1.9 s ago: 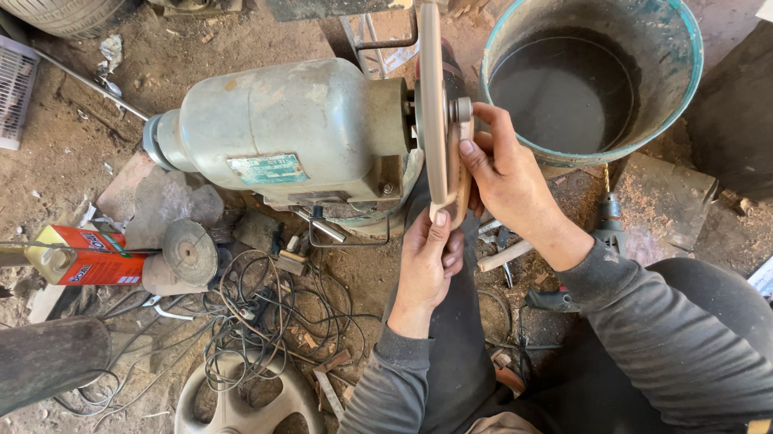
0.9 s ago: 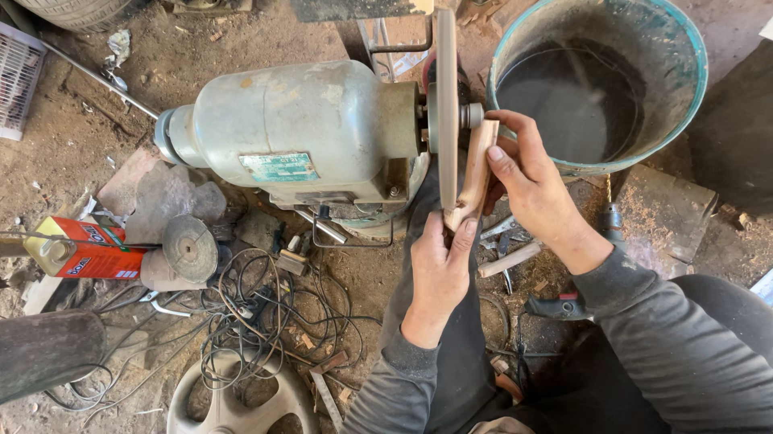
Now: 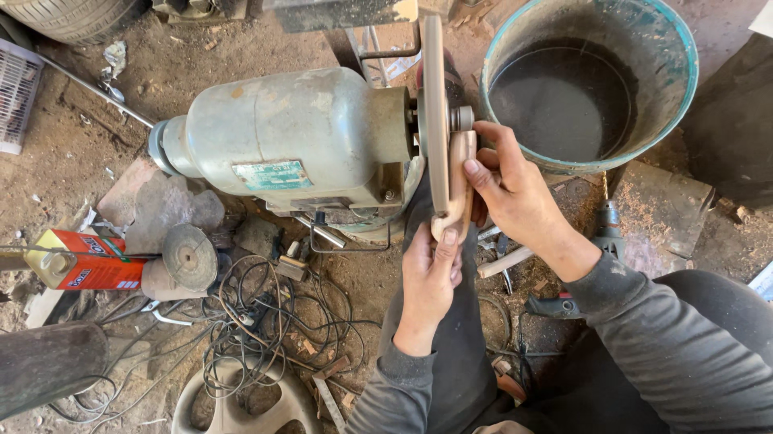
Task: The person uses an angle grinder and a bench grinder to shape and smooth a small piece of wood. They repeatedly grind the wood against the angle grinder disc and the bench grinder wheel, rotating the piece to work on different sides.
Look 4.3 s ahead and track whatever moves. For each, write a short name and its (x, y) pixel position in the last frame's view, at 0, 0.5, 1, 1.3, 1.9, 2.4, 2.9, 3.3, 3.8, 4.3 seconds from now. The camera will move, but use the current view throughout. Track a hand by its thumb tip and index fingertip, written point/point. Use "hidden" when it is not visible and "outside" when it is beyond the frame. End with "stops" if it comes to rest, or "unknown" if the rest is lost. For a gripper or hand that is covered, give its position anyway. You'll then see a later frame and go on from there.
curved wooden handle piece: (459, 183) (463, 186) (465, 185) (461, 182) (469, 205) (464, 176) (460, 201) (474, 184) (473, 171) (465, 174)
left hand: (451, 229)/(457, 227) (450, 227)/(463, 224) (453, 228)/(463, 230) (448, 222)/(463, 220) (466, 253)/(460, 245) (452, 221)/(463, 222) (446, 242)/(461, 238) (471, 230)/(479, 221) (469, 215)/(477, 216) (461, 216)/(472, 220)
right hand: (470, 161)/(475, 129) (470, 156)/(475, 129) (480, 160)/(478, 133) (469, 152)/(472, 129) (492, 184)/(484, 149) (477, 149)/(475, 121) (466, 174)/(471, 146) (482, 155)/(485, 123) (477, 138)/(480, 113) (468, 142)/(473, 119)

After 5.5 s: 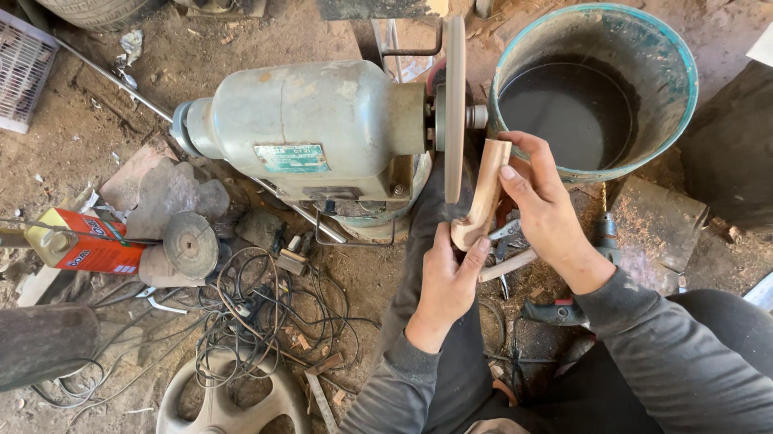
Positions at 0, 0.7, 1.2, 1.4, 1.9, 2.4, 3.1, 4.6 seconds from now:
curved wooden handle piece: (484, 193) (475, 180) (491, 216) (498, 204) (485, 172) (471, 225) (497, 187) (479, 173)
left hand: (483, 239)/(472, 230) (455, 214)/(472, 229) (487, 260)/(475, 250) (493, 249)/(483, 240) (472, 208)/(486, 207) (467, 263)/(473, 257) (484, 229)/(485, 209) (481, 212)/(478, 215)
right hand: (506, 169)/(503, 139) (483, 152)/(494, 126) (511, 194)/(509, 159) (515, 185)/(519, 148) (496, 143)/(499, 120) (488, 199)/(487, 168) (520, 166)/(522, 130) (492, 143)/(490, 120)

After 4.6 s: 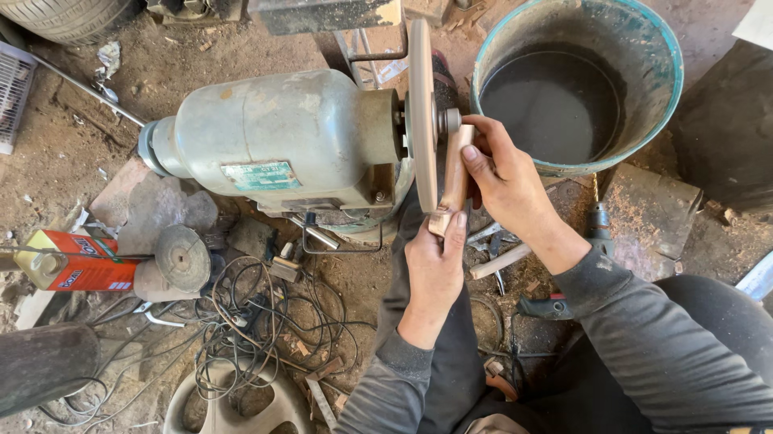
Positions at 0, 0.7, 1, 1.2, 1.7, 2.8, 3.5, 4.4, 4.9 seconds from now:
curved wooden handle piece: (454, 178) (453, 181) (443, 178) (445, 196) (451, 199) (540, 347) hidden outside (689, 363)
left hand: (459, 219)/(458, 221) (450, 221)/(457, 234) (445, 217)/(453, 231) (439, 237)/(452, 251) (464, 237)/(454, 238) (478, 390)/(483, 370) (226, 279)/(222, 266) (280, 187)/(256, 170) (377, 287)/(375, 271)
right hand: (464, 148)/(462, 123) (467, 153)/(465, 130) (454, 146)/(454, 124) (452, 170)/(457, 143) (466, 169)/(458, 145) (524, 316)/(543, 350) unknown

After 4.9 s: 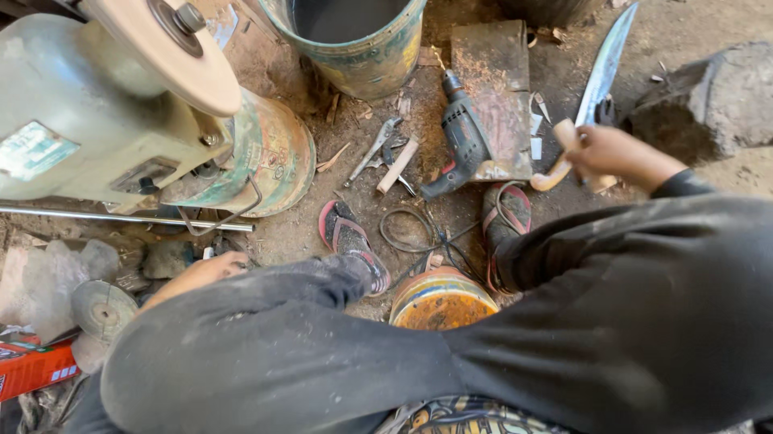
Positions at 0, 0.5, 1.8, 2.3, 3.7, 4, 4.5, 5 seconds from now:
curved wooden handle piece: (577, 151) (478, 157) (449, 178) (570, 78) (359, 172) (324, 175) (301, 186) (307, 202)
curved wooden handle piece: (397, 165) (397, 165) (405, 139) (423, 102) (324, 179) (297, 181) (231, 170) (227, 186)
left hand: (295, 244)/(291, 235) (367, 196)/(351, 191) (399, 142)/(408, 123) (405, 85)/(434, 71) (314, 151)/(352, 139) (277, 154)/(327, 142) (254, 191)/(283, 142) (294, 210)/(275, 163)
right hand: (565, 155)/(574, 139) (475, 149)/(480, 134) (451, 188)/(447, 162) (565, 85)/(559, 50) (378, 191)/(368, 153) (356, 237)/(346, 179) (361, 237)/(343, 199) (366, 239)/(350, 214)

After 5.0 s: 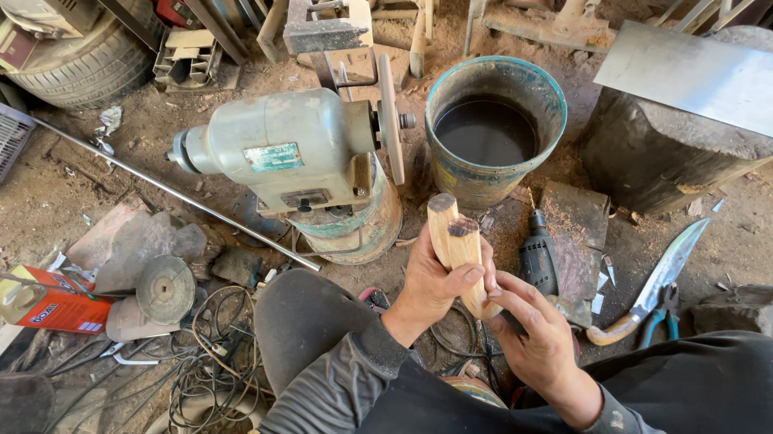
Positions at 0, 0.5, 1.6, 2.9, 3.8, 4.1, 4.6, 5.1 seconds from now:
curved wooden handle piece: (470, 265) (459, 258) (498, 281) (577, 276) (565, 280) (555, 283) stops
curved wooden handle piece: (442, 229) (433, 228) (488, 239) (603, 269) (588, 268) (577, 271) stops
yellow pencil: hidden hidden hidden (585, 269) (585, 278) (585, 281) (604, 264) (665, 299)
left hand: (480, 267)/(469, 229) (455, 234)/(462, 236) (509, 276)/(508, 246) (600, 277)/(591, 282) (585, 269)/(577, 284) (575, 274)/(567, 288) stops
right hand: (485, 314)/(494, 289) (475, 315)/(486, 280) outside (585, 286)/(593, 283) (594, 273)/(588, 270) (588, 292)/(595, 286) (611, 272)/(616, 270) (682, 300)/(679, 295)

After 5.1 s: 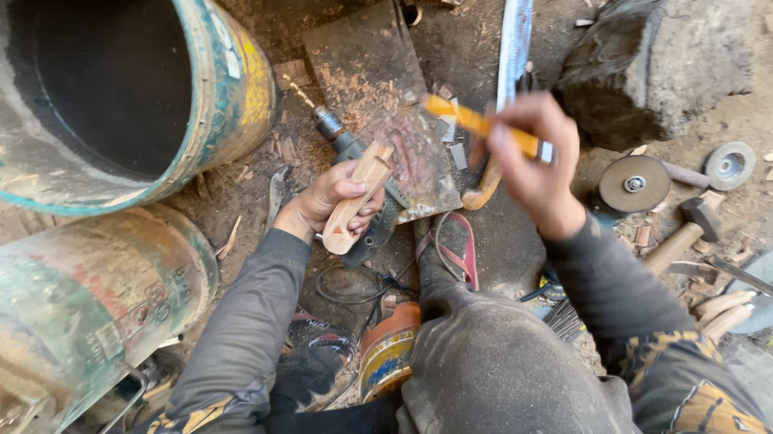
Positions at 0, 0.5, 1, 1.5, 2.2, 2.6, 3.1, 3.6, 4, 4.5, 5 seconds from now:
curved wooden handle piece: (355, 203) (358, 209) (409, 177) (405, 169) (424, 145) (382, 261) hidden hidden hidden hidden hidden
curved wooden handle piece: (379, 153) (386, 160) (418, 144) (402, 132) (416, 118) (399, 141) (399, 141) (399, 141) (425, 129) (428, 123) (429, 130)
yellow pencil: (483, 125) (435, 190) (465, 224) (483, 244) stops
electric drill: (350, 151) (350, 151) (350, 151) (350, 151) (350, 151) (321, 187) (311, 226) (302, 226) stops
angle grinder: (628, 195) (628, 195) (628, 195) (628, 195) (628, 195) (628, 195) (592, 231) (584, 230) (529, 215) (516, 205) (490, 189)
left hand: (364, 188)/(384, 180) (372, 197)/(392, 188) (426, 179)/(403, 146) (423, 147)/(402, 136) (424, 133)/(402, 111) (341, 177)/(309, 180) (341, 217)/(292, 210) (367, 194)/(319, 178) (411, 138)/(411, 123) (409, 144)/(411, 117) (416, 144)/(412, 123)
right hand: (496, 128)/(491, 117) (444, 202)/(440, 194) (504, 234)/(517, 235) (553, 221)/(577, 219) (403, 175)/(420, 167) (403, 270)/(405, 260) (586, 220)/(631, 224) (581, 217)/(586, 207) (559, 220)/(536, 184) (608, 180)/(518, 184) (550, 157)/(518, 172)

